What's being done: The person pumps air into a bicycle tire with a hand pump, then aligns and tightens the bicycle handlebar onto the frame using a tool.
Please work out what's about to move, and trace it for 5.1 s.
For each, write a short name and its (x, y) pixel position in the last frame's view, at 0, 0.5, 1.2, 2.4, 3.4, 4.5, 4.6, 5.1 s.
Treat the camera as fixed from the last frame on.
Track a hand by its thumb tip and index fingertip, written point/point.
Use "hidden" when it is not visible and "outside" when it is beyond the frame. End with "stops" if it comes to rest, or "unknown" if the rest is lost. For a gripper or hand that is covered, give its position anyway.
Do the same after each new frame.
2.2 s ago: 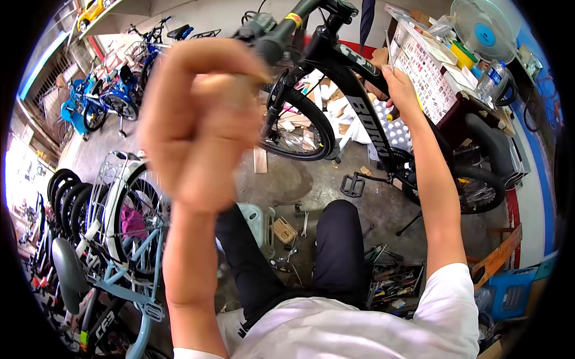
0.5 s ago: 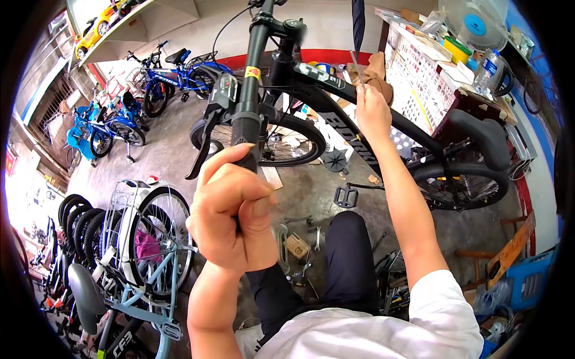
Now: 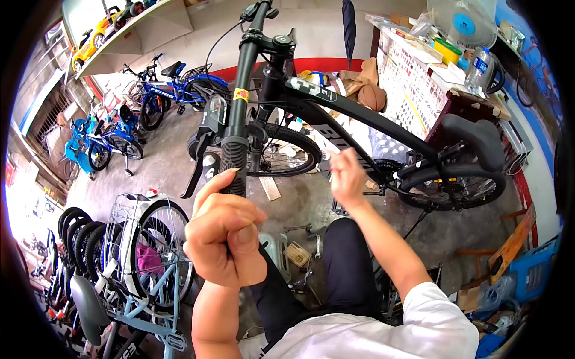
black mountain bike: (331, 131) (330, 135) (335, 138) (330, 141) (328, 142) (337, 135) stops
black and yellow T-handle hex wrench: (336, 160) hidden hidden hidden hidden (330, 175) (334, 174) (335, 193)
left hand: (247, 222)/(234, 214) (233, 230)/(228, 228) (173, 247)/(191, 234) (137, 218)/(141, 218) (161, 244)/(162, 236) (261, 284)/(256, 283) (290, 287)/(292, 293) (242, 62)/(244, 56)
right hand: (333, 161)/(326, 150) (292, 150)/(304, 131) (306, 151)/(304, 139) (307, 155)/(308, 151) (308, 153)/(309, 150) (322, 179)/(323, 179) (325, 176)/(324, 178) (319, 192)/(315, 196)

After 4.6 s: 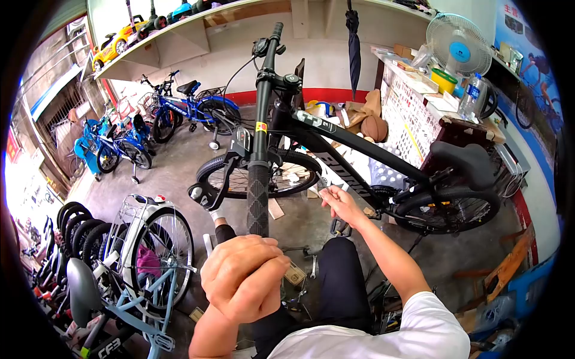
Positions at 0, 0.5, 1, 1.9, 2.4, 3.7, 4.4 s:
black mountain bike: (331, 160) (335, 161) (337, 159) (343, 156) (346, 155) (313, 189) (313, 189)
black and yellow T-handle hex wrench: (330, 194) (329, 210) (296, 262) (292, 273) (291, 274) (301, 184) (305, 142)
left hand: (279, 258)/(281, 261) (258, 93)/(259, 89) (288, 74)/(288, 70) (289, 78)/(286, 74) (296, 74)/(281, 76) (309, 245)/(287, 213) (312, 219)/(306, 198)
right hand: (321, 195)/(321, 197) (314, 207)/(311, 212) (285, 264)/(283, 270) (285, 277)/(286, 280) (284, 278)/(284, 281) (297, 146)/(292, 172) (297, 105)/(292, 128)

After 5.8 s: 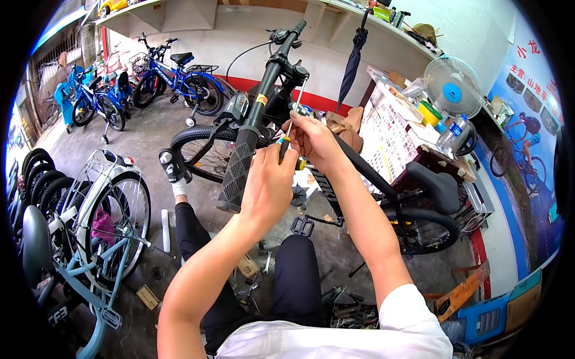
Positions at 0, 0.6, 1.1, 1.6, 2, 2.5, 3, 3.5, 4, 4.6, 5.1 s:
black mountain bike: (322, 180) (322, 180) (322, 180) (313, 152) (322, 154) (326, 153) (326, 151) (325, 148) (328, 143) (332, 149) (330, 150)
black and yellow T-handle hex wrench: (288, 133) (276, 203) (297, 218) (310, 196) (364, 114) (351, 89) (350, 88) (339, 89) (333, 87) stops
left hand: (283, 170)/(291, 154) (278, 222)/(275, 215) (319, 276)/(306, 263) (197, 138)/(202, 107) (198, 81)/(203, 50) (202, 79)/(203, 48) (202, 79)/(204, 49) (204, 82)/(206, 48) (206, 80)/(206, 50) stops
right hand: (294, 111)/(285, 128) (306, 162)/(309, 143) (282, 230)/(280, 223) (298, 204)/(302, 201) (394, 108)/(387, 100) (376, 90)/(375, 87) (371, 87)/(367, 85) (350, 87)/(348, 95) (344, 84)/(346, 80) (353, 84)/(349, 80) (353, 82)/(349, 89)

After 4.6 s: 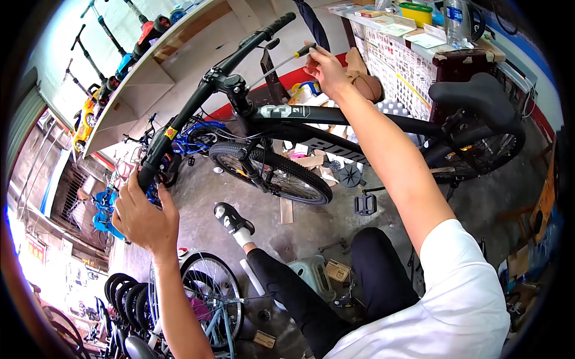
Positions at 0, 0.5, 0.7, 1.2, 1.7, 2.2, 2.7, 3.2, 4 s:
black mountain bike: (334, 145) (333, 149) (332, 148) (325, 152) (307, 159) (267, 187) (264, 190) (257, 196) (248, 204)
left hand: (157, 187)/(133, 169) (157, 188)/(133, 170) (157, 187)/(134, 171) (158, 188)/(134, 174) (156, 193)/(132, 177) (154, 197)/(133, 186) (152, 198)/(135, 189) (150, 204)/(136, 194) (152, 205)/(140, 199)
right hand: (310, 48)/(303, 46) (309, 45)/(314, 53) (308, 46)/(315, 55) (299, 46)/(306, 61) (297, 46)/(306, 54) (292, 42)/(299, 50) (290, 40)/(299, 50) (294, 38)/(305, 48) (288, 39)/(293, 42)

